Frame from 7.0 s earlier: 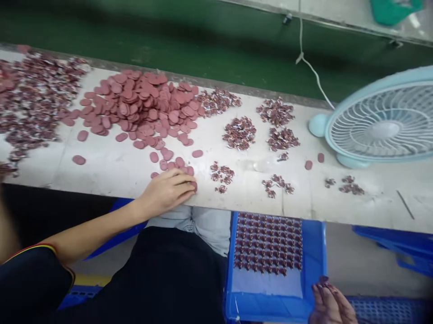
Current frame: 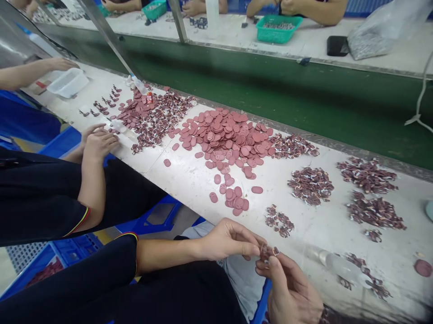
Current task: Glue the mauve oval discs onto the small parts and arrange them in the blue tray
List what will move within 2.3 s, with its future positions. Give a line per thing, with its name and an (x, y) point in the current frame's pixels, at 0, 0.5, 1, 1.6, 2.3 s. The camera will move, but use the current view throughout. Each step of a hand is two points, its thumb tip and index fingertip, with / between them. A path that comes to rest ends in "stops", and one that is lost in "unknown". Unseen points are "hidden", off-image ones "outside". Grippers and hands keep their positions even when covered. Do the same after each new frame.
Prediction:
mauve oval disc: (264, 253) outside outside outside hidden
small mauve metallic part: (272, 252) outside outside outside hidden
mauve oval disc: hidden hidden (255, 197) (240, 196) (260, 250)
left hand: (259, 252)/(261, 254) (260, 194)/(259, 195) (259, 202)/(265, 192) (239, 198)/(248, 188) (254, 252)/(264, 242)

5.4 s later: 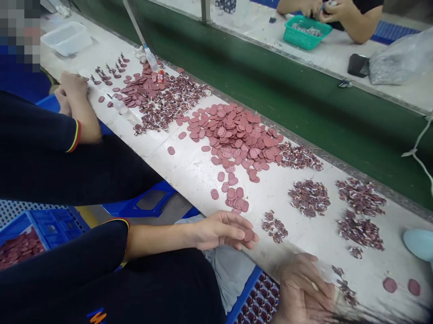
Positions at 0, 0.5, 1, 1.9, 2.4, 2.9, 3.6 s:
translucent glue bottle: (321, 273) (315, 266) stops
mauve oval disc: (247, 235) (239, 232) (249, 252) (254, 263) (251, 275) outside outside
small mauve metallic part: hidden (274, 238) (271, 246) (264, 264) outside outside outside
mauve oval disc: hidden hidden hidden hidden hidden (214, 190) (218, 207)
left hand: (245, 236)/(251, 230) (236, 235)/(245, 227) (244, 254)/(255, 247) (248, 268)/(249, 263) (244, 277)/(251, 268) (217, 199)/(218, 191) (220, 215)/(221, 199)
right hand: (334, 283)/(297, 259) (273, 247)/(275, 235) unknown

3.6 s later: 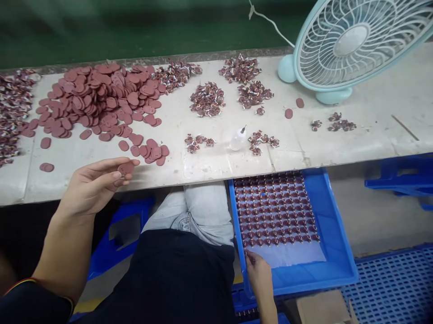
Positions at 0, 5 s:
mauve oval disc: (126, 168) (166, 190)
left hand: (127, 172)/(130, 162) (160, 199)/(171, 194)

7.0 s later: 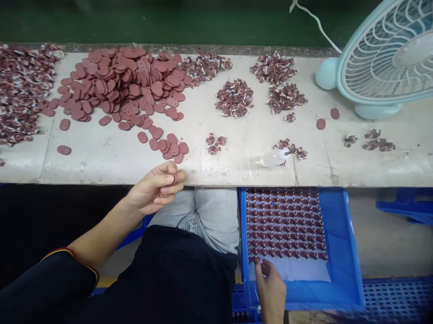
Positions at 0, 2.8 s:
translucent glue bottle: (272, 158) (264, 190)
mauve oval disc: (173, 178) (194, 199)
left hand: (175, 181)/(173, 174) (184, 200)/(206, 190)
right hand: (256, 261)/(261, 260) (262, 190)/(250, 166)

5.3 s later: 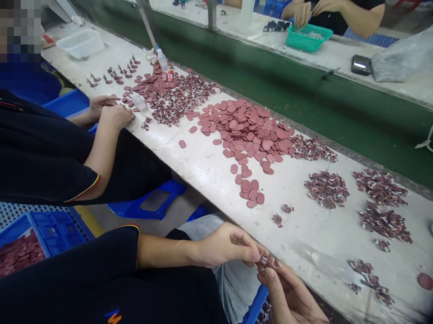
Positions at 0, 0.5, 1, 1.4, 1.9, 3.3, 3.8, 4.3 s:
mauve oval disc: (262, 258) outside outside outside outside hidden hidden hidden
small mauve metallic part: (272, 262) outside outside outside outside hidden hidden hidden
mauve oval disc: hidden hidden (272, 221) (277, 221) (259, 213) (268, 276) (267, 273) (265, 268)
left hand: (262, 260)/(261, 261) (264, 203)/(259, 201) (266, 227)/(284, 228) (272, 225)/(284, 219) (253, 213)/(265, 210) (267, 278)/(275, 270) (266, 275)/(275, 269) (263, 270)/(273, 263)

